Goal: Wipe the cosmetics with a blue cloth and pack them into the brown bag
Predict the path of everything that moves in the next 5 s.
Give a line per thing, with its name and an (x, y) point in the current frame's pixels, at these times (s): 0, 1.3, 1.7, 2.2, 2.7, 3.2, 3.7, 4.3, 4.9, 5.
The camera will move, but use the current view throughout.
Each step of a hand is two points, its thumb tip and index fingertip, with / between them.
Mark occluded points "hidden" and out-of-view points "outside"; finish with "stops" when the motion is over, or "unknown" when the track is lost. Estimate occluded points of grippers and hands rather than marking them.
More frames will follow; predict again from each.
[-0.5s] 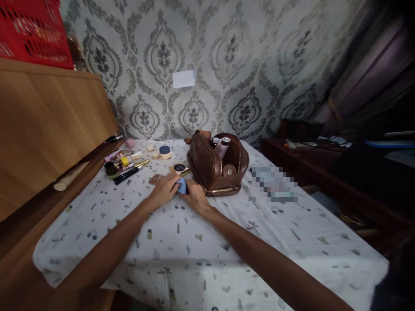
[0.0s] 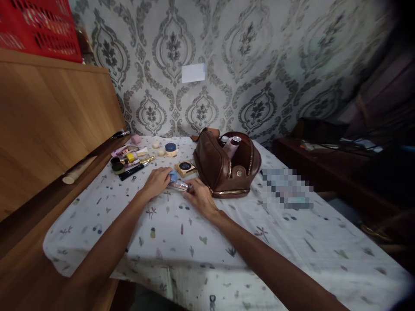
blue cloth: (173, 177) (182, 185) (180, 182) (181, 183) (180, 183) (182, 187) (171, 173) (181, 180) stops
rose-gold cosmetic tube: (182, 186) (189, 186) (188, 186) (188, 187) (187, 186) (190, 188) (181, 182) (190, 184) stops
left hand: (169, 176)/(172, 177) (178, 187)/(184, 181) (176, 182)/(181, 180) (177, 183)/(180, 181) (177, 183)/(180, 181) (178, 189)/(187, 180) (168, 176)/(174, 170) (175, 184)/(186, 177) (171, 181)/(181, 174) (173, 183)/(184, 176)
right hand: (184, 193)/(183, 185) (186, 186)/(184, 179) (183, 191)/(184, 181) (183, 191)/(184, 183) (183, 191)/(184, 184) (184, 189)/(185, 185) (185, 185)/(188, 190) (185, 188)/(187, 182) (186, 185)/(187, 179) (187, 184)/(187, 180)

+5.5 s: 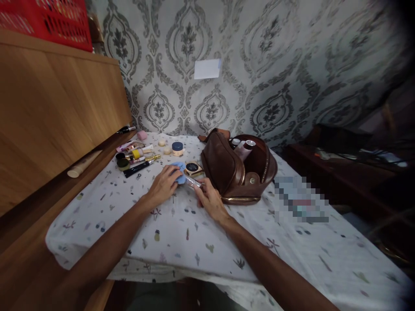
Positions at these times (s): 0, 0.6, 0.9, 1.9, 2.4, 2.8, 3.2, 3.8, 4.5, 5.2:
blue cloth: (180, 173) (183, 176) (181, 179) (181, 189) (171, 179) (165, 187) (166, 185) (174, 177) (181, 171) (195, 174)
rose-gold cosmetic tube: (193, 183) (194, 185) (196, 186) (195, 183) (191, 204) (188, 208) (188, 206) (189, 206) (187, 204) (188, 211)
left hand: (174, 180)/(184, 176) (175, 184)/(187, 182) (175, 184)/(183, 179) (187, 180)/(181, 184) (179, 173)/(176, 181) (179, 174)/(170, 184) (178, 172)/(175, 182) (182, 174)/(180, 182) (178, 166)/(182, 169) (191, 176)/(190, 175)
right hand: (195, 185)/(195, 184) (198, 183)/(194, 181) (191, 190)/(196, 181) (196, 186)/(194, 188) (188, 195)/(192, 204) (183, 205)/(184, 203) (185, 200)/(184, 203) (184, 200)/(183, 199) (185, 197)/(184, 197) (192, 194)/(187, 194)

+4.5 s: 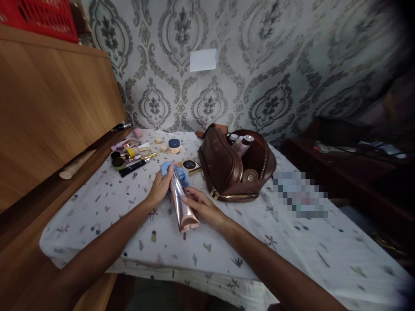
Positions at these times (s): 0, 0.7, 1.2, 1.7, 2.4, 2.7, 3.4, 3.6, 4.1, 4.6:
blue cloth: (175, 172) (181, 176) (185, 177) (181, 183) (180, 185) (179, 192) (178, 193) (171, 193) (165, 177) (155, 170)
rose-gold cosmetic tube: (183, 205) (184, 211) (186, 210) (184, 208) (194, 201) (208, 186) (212, 185) (208, 187) (217, 179) (269, 173)
left hand: (173, 165)/(178, 168) (187, 175)/(186, 174) (186, 180)/(183, 177) (184, 179)/(181, 178) (189, 181)/(182, 182) (188, 197)/(186, 181) (188, 194)/(184, 181) (183, 193)/(176, 188) (171, 175)/(171, 170) (215, 167)/(215, 156)
right hand: (180, 198)/(180, 197) (188, 195)/(183, 193) (191, 196)/(188, 189) (197, 193)/(194, 182) (192, 195)/(204, 186) (199, 187)/(206, 175) (212, 182)/(219, 183) (216, 179)/(219, 181) (226, 183)/(227, 176) (294, 188)/(297, 179)

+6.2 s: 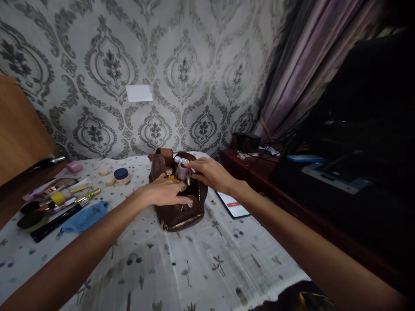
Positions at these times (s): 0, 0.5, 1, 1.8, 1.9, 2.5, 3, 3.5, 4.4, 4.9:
left hand: (192, 202)/(180, 195) (192, 198)/(193, 169) (193, 196)/(194, 166) (191, 186)/(192, 168) (191, 186)/(192, 167) (191, 184)/(192, 166) (177, 206)/(185, 194) (173, 207)/(185, 195) (133, 200)/(135, 191) (126, 199)/(128, 193)
right hand: (193, 175)/(183, 167) (199, 177)/(193, 156) (201, 176)/(194, 164) (199, 176)/(190, 163) (198, 176)/(190, 162) (197, 178)/(193, 161) (199, 200)/(192, 192) (203, 210)/(199, 201) (131, 242)/(122, 241) (125, 237)/(119, 239)

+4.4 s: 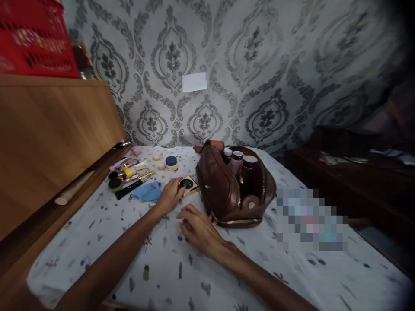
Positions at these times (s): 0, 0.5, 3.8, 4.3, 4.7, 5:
small pink jar: (136, 150) (136, 150) hidden (154, 165) stops
right hand: (183, 224)/(176, 221) (177, 218)/(172, 218) stops

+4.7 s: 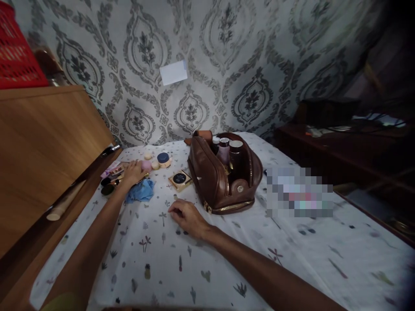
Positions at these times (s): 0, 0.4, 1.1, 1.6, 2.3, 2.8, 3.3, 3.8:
blue cloth: (140, 191) (140, 191) (140, 191) (140, 191) (140, 191) (140, 191) (148, 196) (160, 197)
small pink jar: (147, 165) (147, 164) (161, 180) (162, 180) (167, 198) (168, 205) (164, 207) (166, 209)
left hand: (146, 169)/(143, 164) (152, 168)/(145, 165) (159, 182)/(161, 182) (156, 176)/(156, 172) (157, 194)/(159, 193) (155, 197)/(160, 196) (150, 195)/(148, 196) (165, 198)/(157, 202)
right hand: (174, 214)/(168, 216) (174, 215)/(168, 216) (174, 215)/(168, 216) (174, 215)/(169, 216) (174, 210)/(172, 191) (168, 216)/(169, 197) (168, 217)/(167, 203) (166, 220)/(167, 205)

